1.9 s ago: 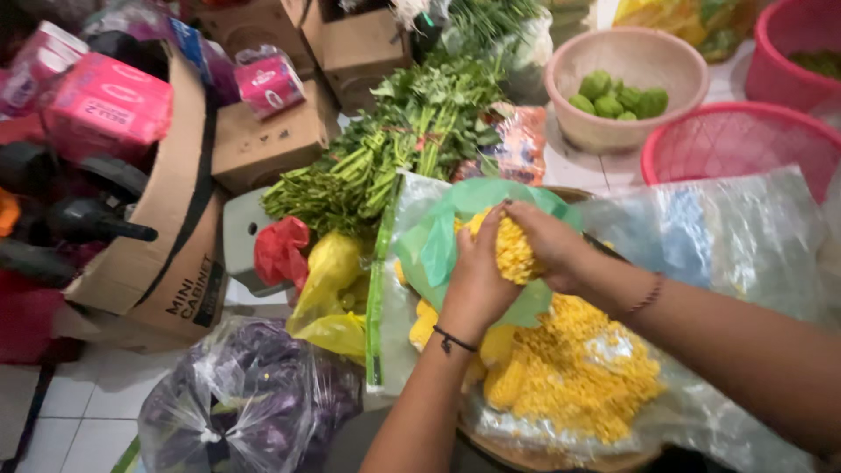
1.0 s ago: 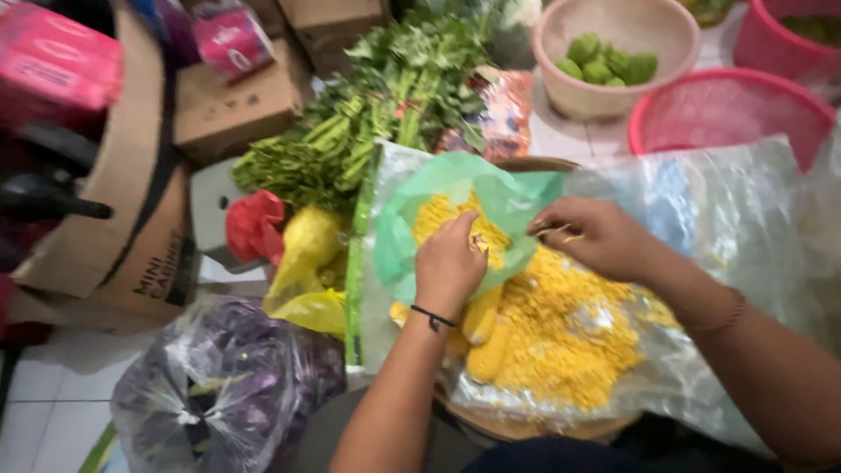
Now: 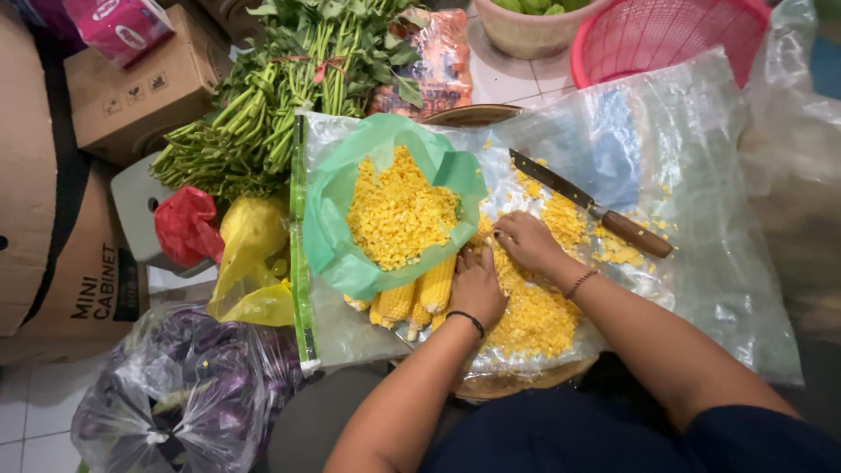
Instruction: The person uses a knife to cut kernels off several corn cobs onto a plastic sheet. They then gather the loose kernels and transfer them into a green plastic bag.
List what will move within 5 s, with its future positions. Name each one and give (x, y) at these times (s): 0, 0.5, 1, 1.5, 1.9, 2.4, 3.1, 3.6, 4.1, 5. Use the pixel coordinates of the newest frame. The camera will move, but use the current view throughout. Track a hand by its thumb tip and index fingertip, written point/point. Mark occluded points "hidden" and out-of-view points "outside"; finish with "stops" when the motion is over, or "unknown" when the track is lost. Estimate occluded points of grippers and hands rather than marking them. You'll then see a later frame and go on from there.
green plastic bag: (394, 204) (394, 204) (394, 204) (394, 204) (394, 204) (394, 204) (389, 194) (369, 193) (372, 191) (364, 200)
loose yellow corn kernels: (532, 302) (541, 295) (531, 307) (544, 271) (502, 201) (412, 203) (511, 318) (493, 295) (507, 299) (512, 282)
left hand: (500, 290)/(482, 248) (508, 334)/(503, 252) (505, 302)/(499, 250) (520, 287)/(522, 231) (478, 230)/(465, 152) (406, 220)/(380, 169) (400, 215)/(405, 214) (401, 222)/(405, 210) (419, 218)/(409, 216) (390, 201)/(377, 156)
right hand: (499, 237)/(495, 227) (540, 244)/(542, 222) (518, 251)/(517, 250) (547, 230)/(548, 233) (505, 147)/(483, 161) (399, 168)/(405, 171) (494, 273)/(489, 263) (518, 312)/(514, 306) (500, 294)/(487, 276) (511, 256)/(493, 247)

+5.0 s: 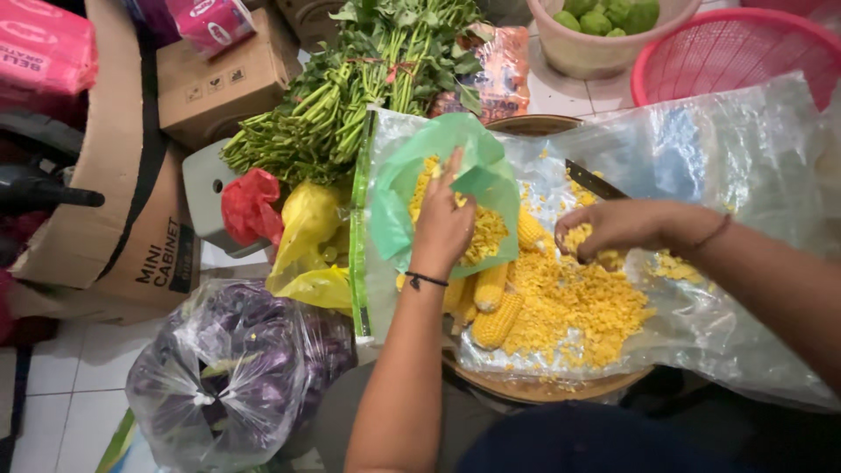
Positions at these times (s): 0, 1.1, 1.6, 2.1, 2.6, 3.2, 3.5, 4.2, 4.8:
yellow corn cob: (530, 230) (530, 230) (530, 230) (530, 230) (530, 230) (530, 230) (535, 224) (551, 188) (556, 196)
yellow corn cob: hidden (490, 268) (490, 268) (490, 268) (491, 266) (500, 262) (501, 255) (501, 239) (498, 233)
loose yellow corn kernels: (578, 289) (572, 314) (588, 298) (589, 295) (593, 274) (612, 299) (609, 285) (609, 285) (592, 287)
left hand: (470, 198)/(462, 155) (527, 308)/(526, 308) (503, 334)/(513, 322) (501, 338)/(514, 321) (496, 342)/(506, 329) (516, 315)/(510, 315) (526, 287)/(526, 281) (497, 275)/(503, 259) (489, 267)/(502, 247)
right hand: (579, 264)/(560, 254) (553, 284)/(545, 278) (541, 355)/(524, 351) (550, 320)/(544, 312) (510, 330)/(502, 322) (551, 263)/(551, 251) (534, 247)/(544, 216) (559, 209)/(571, 187) (503, 262)/(499, 251)

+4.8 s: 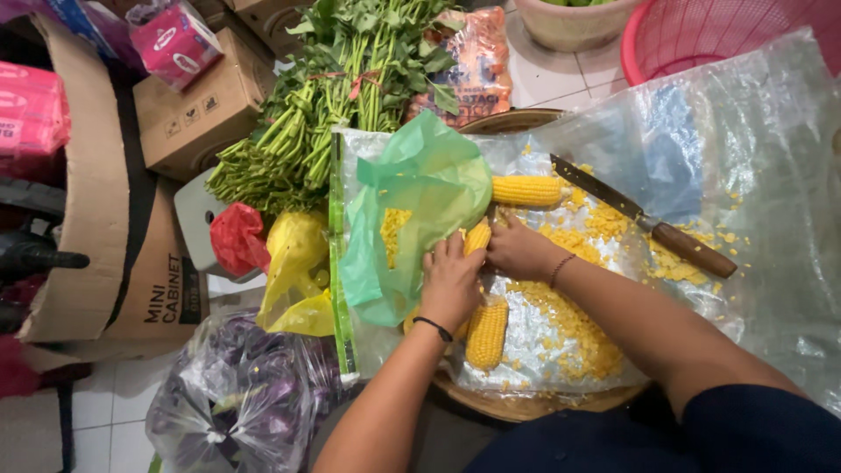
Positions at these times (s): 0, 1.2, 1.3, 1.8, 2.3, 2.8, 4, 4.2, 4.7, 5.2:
green plastic bag: (414, 213) (407, 230) (407, 230) (407, 230) (407, 230) (407, 230) (425, 225) (419, 233) (437, 215) (437, 227)
yellow corn cob: (476, 242) (476, 301) stops
loose yellow corn kernels: (568, 302) (583, 310) (587, 314) (587, 297) (492, 283) (464, 240) (582, 322) (582, 322) (599, 303) (593, 310)
left hand: (470, 279)/(481, 257) (588, 327)/(544, 254) (593, 318)/(551, 254) (594, 311)/(558, 249) (531, 276)/(481, 232) (490, 234)/(463, 206) (464, 236)/(465, 231) (477, 256)/(477, 243) (468, 245)/(458, 212) (455, 223)/(432, 181)
right hand: (491, 267)/(486, 256) (569, 266)/(570, 252) (566, 269)/(568, 260) (580, 248)/(575, 254) (474, 253)/(469, 257) (444, 216)/(445, 228) (510, 242)/(506, 236) (566, 271)/(560, 274) (575, 376)/(536, 325) (604, 325)/(581, 292)

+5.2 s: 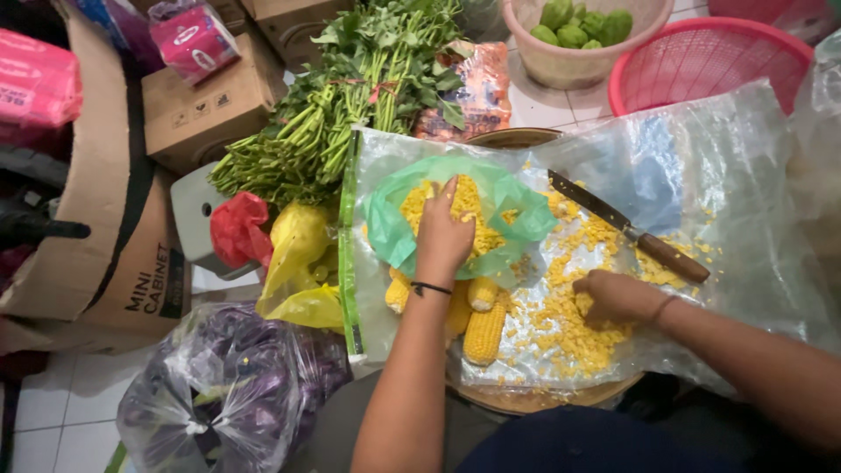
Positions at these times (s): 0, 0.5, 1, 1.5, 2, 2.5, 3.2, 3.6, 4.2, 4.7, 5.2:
wooden-handled knife: (629, 230) (629, 230) (629, 230) (629, 230) (629, 230) (629, 230) (626, 223) (664, 181) (697, 198) (701, 197) (661, 184)
loose yellow corn kernels: (583, 309) (528, 246) (597, 300) stops
left hand: (472, 216)/(454, 176) (425, 173)/(437, 173) (431, 183)/(450, 175) (530, 259)/(571, 259) (505, 260)/(535, 260) (503, 249)/(526, 243) (565, 285)/(547, 253) (567, 283)/(553, 267) (565, 284)/(546, 268) (564, 291)/(546, 274) (547, 295)/(534, 258)
right hand: (593, 322)/(573, 294) (534, 266)/(511, 258) (478, 212)/(476, 207) (556, 296)/(548, 267) (566, 285)/(562, 250) (578, 277)/(573, 245) (630, 237)/(639, 229) (693, 180)/(680, 181) (732, 189)/(708, 191) (738, 180)/(706, 184) (659, 206)/(653, 200)

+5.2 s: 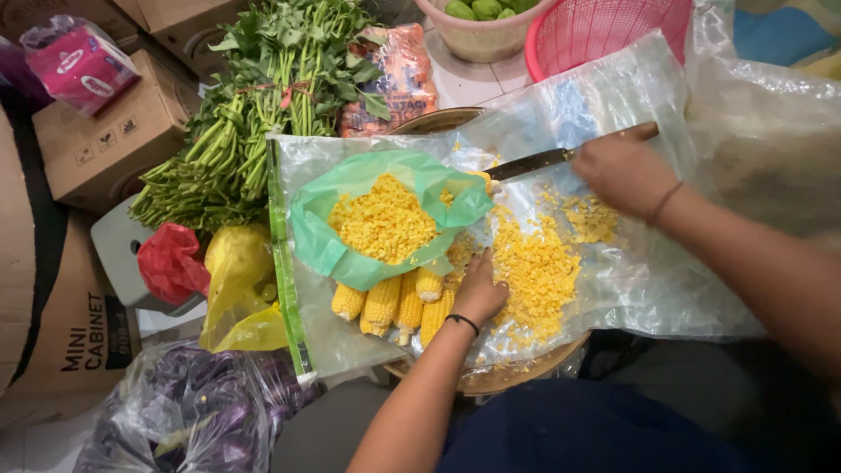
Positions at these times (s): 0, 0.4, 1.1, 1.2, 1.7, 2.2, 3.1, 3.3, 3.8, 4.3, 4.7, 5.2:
loose yellow corn kernels: (536, 273) (535, 275) (541, 273) (541, 273) (541, 273) (534, 297) (537, 283) (525, 243) (391, 229) (531, 289) (538, 280) (542, 293)
left hand: (503, 284)/(486, 249) (513, 278)/(497, 249) (477, 251)/(486, 241) (480, 253)/(489, 244) (474, 244)/(485, 248) (513, 272)/(516, 269) (423, 233)/(423, 218) (381, 214)/(364, 192) (362, 202)/(343, 173) (472, 252)/(476, 247) (505, 270)/(478, 240) (520, 280)/(515, 264)
right hand: (592, 180)/(586, 175) (566, 237)/(557, 218) (485, 384)/(474, 380) (490, 375)/(481, 371) (467, 285)/(458, 263) (568, 318)/(509, 272) (525, 291)/(517, 270) (524, 255)/(512, 255) (377, 233)/(384, 207) (551, 242)/(550, 230) (516, 231)/(508, 206) (544, 277)/(533, 241)

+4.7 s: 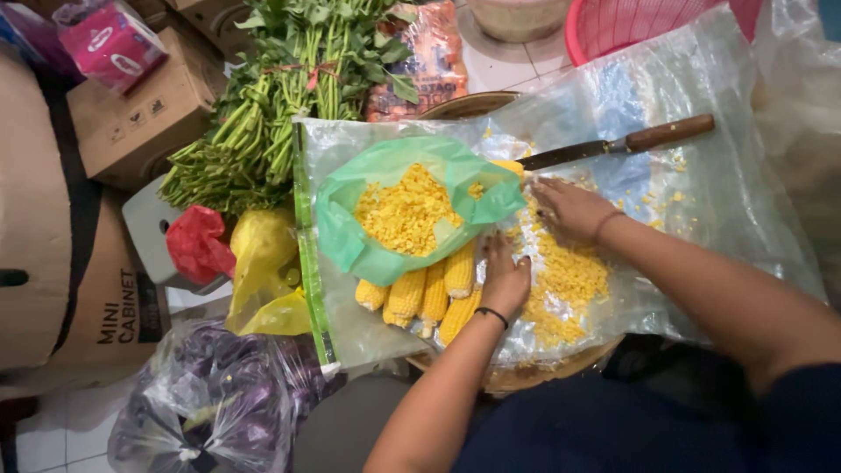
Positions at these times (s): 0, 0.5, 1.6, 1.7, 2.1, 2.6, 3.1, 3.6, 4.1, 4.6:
loose yellow corn kernels: (565, 269) (569, 282) (541, 301) (539, 300) (561, 272) (445, 200) (579, 277) (561, 287) (545, 295) (541, 280)
left hand: (529, 257)/(501, 225) (545, 267)/(539, 250) (513, 232)/(514, 222) (512, 233)/(512, 223) (509, 234)/(511, 223) (536, 250)/(526, 237) (537, 253)/(525, 237) (557, 267)/(550, 247) (504, 239)/(507, 227) (507, 239)/(511, 232)
right hand: (541, 216)/(533, 189) (571, 265)/(559, 226) (553, 317)/(521, 310) (550, 312)/(527, 304) (548, 287)/(537, 275) (429, 223)/(427, 225) (463, 219)/(450, 213) (559, 300)/(548, 256) (556, 326)/(503, 278) (538, 297)/(532, 288)

